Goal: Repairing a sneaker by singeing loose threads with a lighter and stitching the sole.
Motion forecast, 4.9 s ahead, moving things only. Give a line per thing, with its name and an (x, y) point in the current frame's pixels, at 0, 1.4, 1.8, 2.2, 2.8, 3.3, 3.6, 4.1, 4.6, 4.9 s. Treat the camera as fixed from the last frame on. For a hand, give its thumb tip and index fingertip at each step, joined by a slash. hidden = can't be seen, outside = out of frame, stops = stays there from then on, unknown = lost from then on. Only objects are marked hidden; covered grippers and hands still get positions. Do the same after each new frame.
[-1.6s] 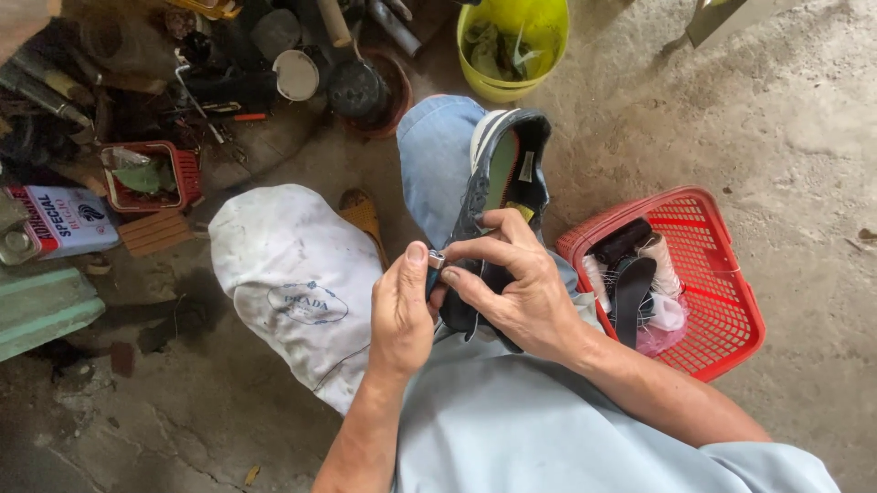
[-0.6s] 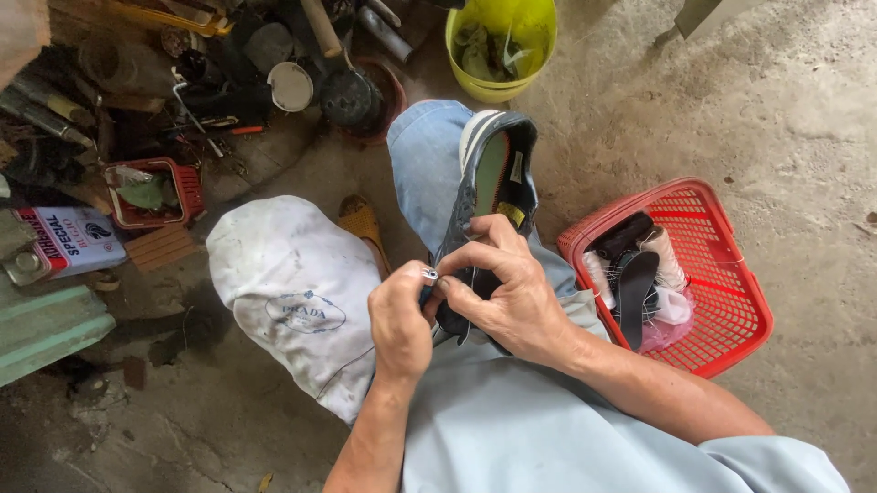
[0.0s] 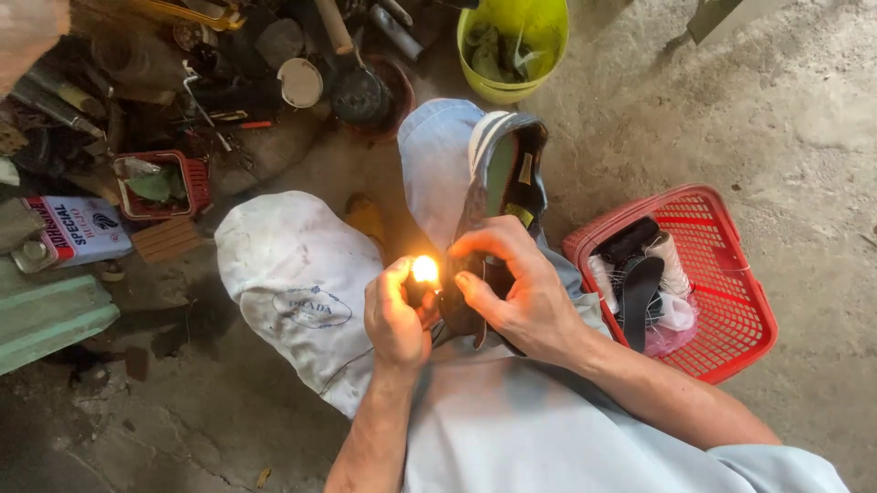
black sneaker with white swoosh: (493, 216) (515, 220) (519, 220) (499, 236) (488, 239) (482, 226) (486, 203) (490, 207) (495, 202) (516, 206)
blue lighter: (423, 292) (436, 290) (438, 289) (411, 295) (416, 293) (432, 283) (427, 292) (375, 277) outside outside
left hand: (410, 263)/(440, 287) (427, 288)/(442, 257) (430, 288)/(445, 258) (400, 274)/(433, 294) (406, 274)/(435, 299) (415, 270)/(428, 302) (409, 279)/(420, 314) (358, 269)/(379, 268) outside (244, 152)/(261, 132)
right hand: (461, 275)/(457, 245) (445, 298)/(449, 292) (448, 297)/(453, 294) (481, 292)/(507, 226) (481, 293)/(504, 222) (473, 283)/(486, 209) (480, 248)/(494, 175) (461, 238)/(474, 162) (459, 260)/(445, 207) (518, 190)/(509, 148)

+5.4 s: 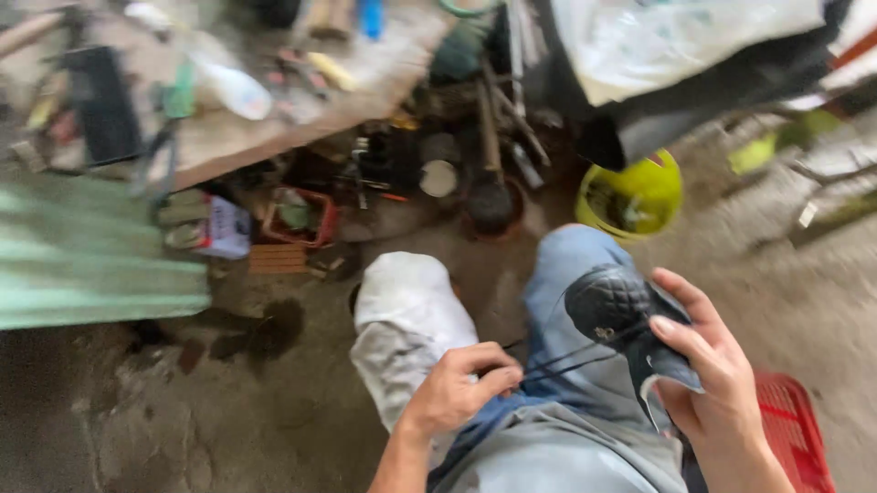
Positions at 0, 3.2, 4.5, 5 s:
black sneaker with white swoosh: (630, 329) (575, 304) (663, 333) (678, 364)
left hand: (519, 373)/(519, 385) (524, 340)/(494, 285) (561, 381)/(569, 365) (603, 379)/(618, 336)
right hand: (655, 324)/(651, 276) (640, 364)/(670, 297) (684, 334)/(669, 282) (704, 394)/(673, 328)

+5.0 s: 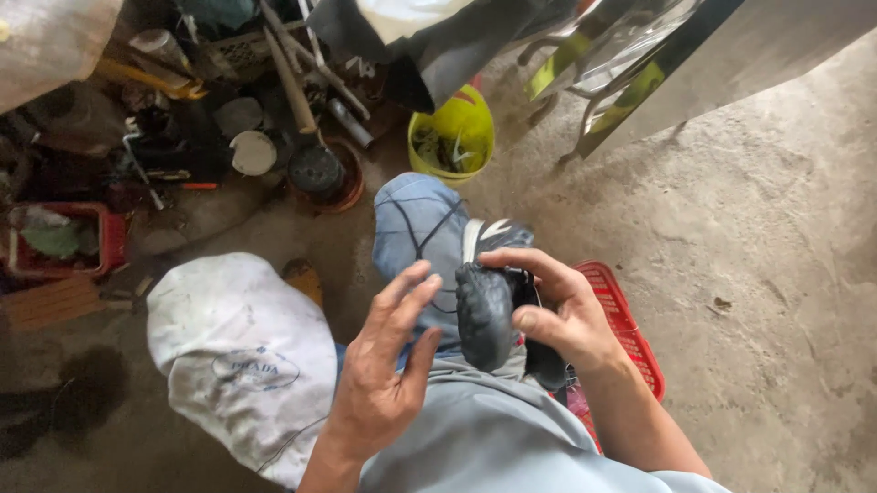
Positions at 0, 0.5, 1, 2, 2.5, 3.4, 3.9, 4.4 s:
black sneaker with white swoosh: (496, 294) (487, 262) (498, 248) (513, 243) (515, 239) (518, 229) (492, 230) (499, 236)
left hand: (434, 332)/(437, 285) (421, 331)/(434, 302) (304, 328)/(302, 302) outside outside (236, 324)/(190, 307) (288, 323)/(249, 300) (328, 291)/(298, 262)
right hand: (519, 316)/(488, 260) (476, 327)/(477, 264) (450, 297)/(460, 240) (456, 284)/(473, 240) unknown

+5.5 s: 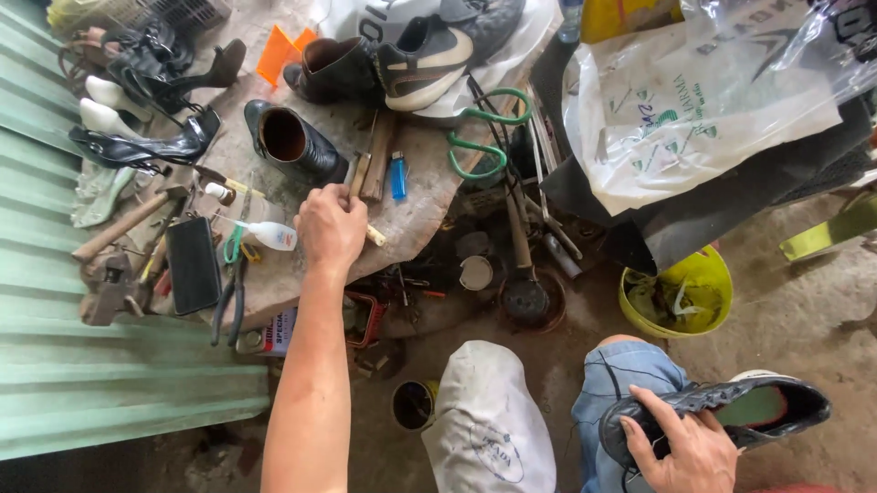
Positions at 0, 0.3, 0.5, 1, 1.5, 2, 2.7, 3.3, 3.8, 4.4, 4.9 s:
black sneaker with white swoosh: (713, 415) (711, 416) (713, 415) (703, 421) (711, 440) (716, 440) (712, 441) (710, 443) (709, 446) stops
wooden-handled stitching awl: (359, 175) (358, 180) (343, 185) (451, 370) (569, 460) (570, 472) (579, 483) (583, 484) (594, 492) outside outside
left hand: (352, 199)/(350, 194) (356, 201)/(349, 189) (347, 181)/(341, 194) (424, 398)/(431, 376) (540, 470)/(538, 448) (542, 478)/(553, 465) outside/(563, 478) outside/(567, 478) outside/(582, 479) (571, 482)/outside outside
right hand: (628, 416)/(638, 385) (628, 419)/(637, 386) (628, 417)/(636, 385) (615, 435)/(602, 410) (650, 455)/(634, 432) (653, 450)/(641, 447) (642, 444)/(633, 443) (637, 458)/(642, 445) (637, 462)/(643, 452) (628, 458)/(624, 442) (618, 491)/(610, 465)

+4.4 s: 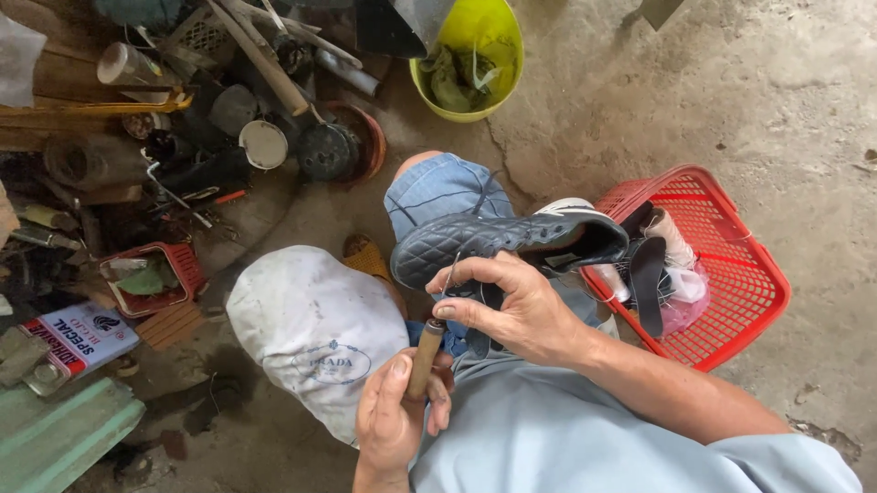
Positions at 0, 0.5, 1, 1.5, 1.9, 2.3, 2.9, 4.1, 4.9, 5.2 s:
black sneaker with white swoosh: (507, 246) (508, 250) (506, 219) (501, 188) (467, 248) (308, 403) (342, 389) (342, 303) stops
wooden-handled stitching awl: (426, 356) (436, 349) (305, 397) (190, 470) (211, 452) (248, 474) (343, 456) (331, 444) stops
left hand: (404, 357)/(454, 362) (443, 341)/(457, 332) (303, 386)/(306, 372) (180, 459)/(182, 442) (208, 455)/(208, 426) (250, 457)/(260, 445) (348, 443)/(360, 426) (336, 441)/(332, 412) (345, 438)/(333, 404) (348, 431)/(335, 397)
right hand: (440, 309)/(434, 292) (449, 338)/(437, 313) (482, 248)/(495, 199) (484, 218)/(480, 176) (441, 295)/(433, 246) outside/(299, 427) (373, 479)/(326, 384) (362, 379)/(330, 319) (356, 375)/(330, 309) (356, 373)/(330, 307)

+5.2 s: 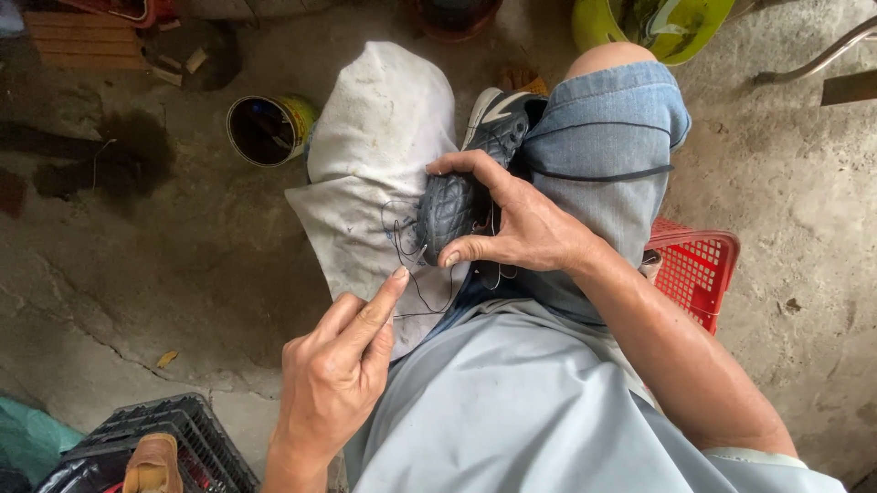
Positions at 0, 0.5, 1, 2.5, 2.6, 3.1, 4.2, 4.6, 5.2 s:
black sneaker with white swoosh: (473, 173) (470, 175) (479, 155) (466, 199) (465, 216) (441, 271) (440, 290) (480, 296) (485, 301)
wooden-handled stitching awl: (367, 323) (352, 299) (363, 286) (319, 343) (304, 363) (275, 372) (255, 388) (269, 385) (264, 379)
left hand: (385, 316)/(400, 275) (369, 321)/(406, 257) (358, 299)/(413, 239) (345, 326)/(374, 289) (328, 348)/(359, 315) (313, 354)/(330, 326) (374, 350)/(348, 283) (390, 350)/(373, 310) (392, 340)/(378, 303)
right hand: (445, 262)/(436, 166) (440, 263)/(432, 167) (438, 251)/(439, 160) (405, 299)/(402, 206) (399, 314)/(386, 239) (589, 324)/(574, 301) (473, 266)/(480, 242) (590, 231)/(544, 197) (497, 259)/(495, 255)

